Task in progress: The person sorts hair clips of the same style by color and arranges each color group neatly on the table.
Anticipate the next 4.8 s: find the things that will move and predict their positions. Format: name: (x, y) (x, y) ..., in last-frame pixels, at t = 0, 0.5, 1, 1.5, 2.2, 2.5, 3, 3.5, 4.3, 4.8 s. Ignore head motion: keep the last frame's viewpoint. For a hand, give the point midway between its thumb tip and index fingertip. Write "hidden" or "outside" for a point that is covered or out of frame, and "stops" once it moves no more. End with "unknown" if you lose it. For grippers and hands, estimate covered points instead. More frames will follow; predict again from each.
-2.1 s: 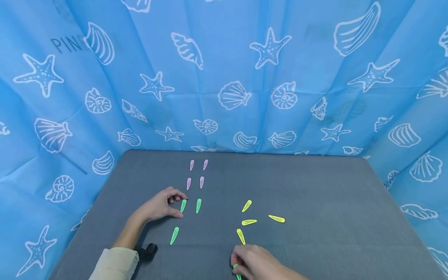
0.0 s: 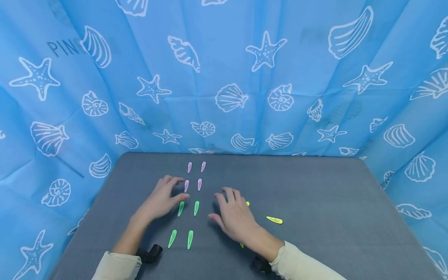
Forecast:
yellow hair clip: (247, 205) (247, 205) (247, 205) (247, 205) (246, 206) (245, 205) (234, 184) (225, 168) stops
yellow hair clip: (275, 220) (275, 220) (275, 220) (275, 220) (276, 219) (276, 218) (276, 211) (279, 215) (250, 178) (242, 169)
left hand: (192, 188) (219, 180) (243, 190) (256, 204) (252, 208) (251, 207) (241, 186) (231, 169) stops
right hand: (216, 206) (247, 191) (273, 202) (280, 211) (283, 219) (284, 220) (284, 210) (279, 207) (254, 171) (245, 164)

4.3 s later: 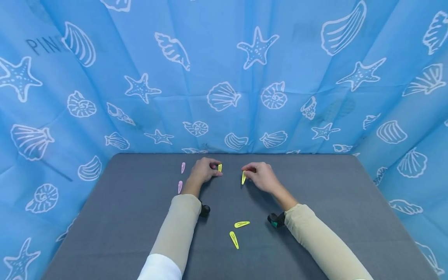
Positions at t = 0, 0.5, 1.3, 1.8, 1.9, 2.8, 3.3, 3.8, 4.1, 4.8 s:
yellow hair clip: (244, 177) (236, 169) stops
yellow hair clip: (242, 224) (242, 224) (242, 224) (242, 224) (242, 224) (240, 224) (241, 219) (228, 196) (222, 189) (219, 187)
right hand: (248, 171) (239, 163) (237, 163) (236, 195) (236, 201) (243, 226) (244, 218) (232, 193) (225, 186) (224, 182)

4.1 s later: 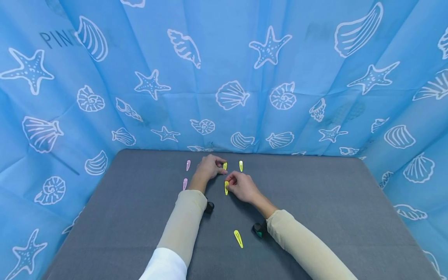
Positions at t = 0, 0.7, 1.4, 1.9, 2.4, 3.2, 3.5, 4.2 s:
yellow hair clip: (239, 239) (239, 239) (239, 239) (239, 239) (238, 233) (243, 201) (243, 189) (242, 187)
right hand: (231, 185) (229, 181) (233, 213) (238, 231) (243, 237) (246, 198) (246, 185) (245, 185)

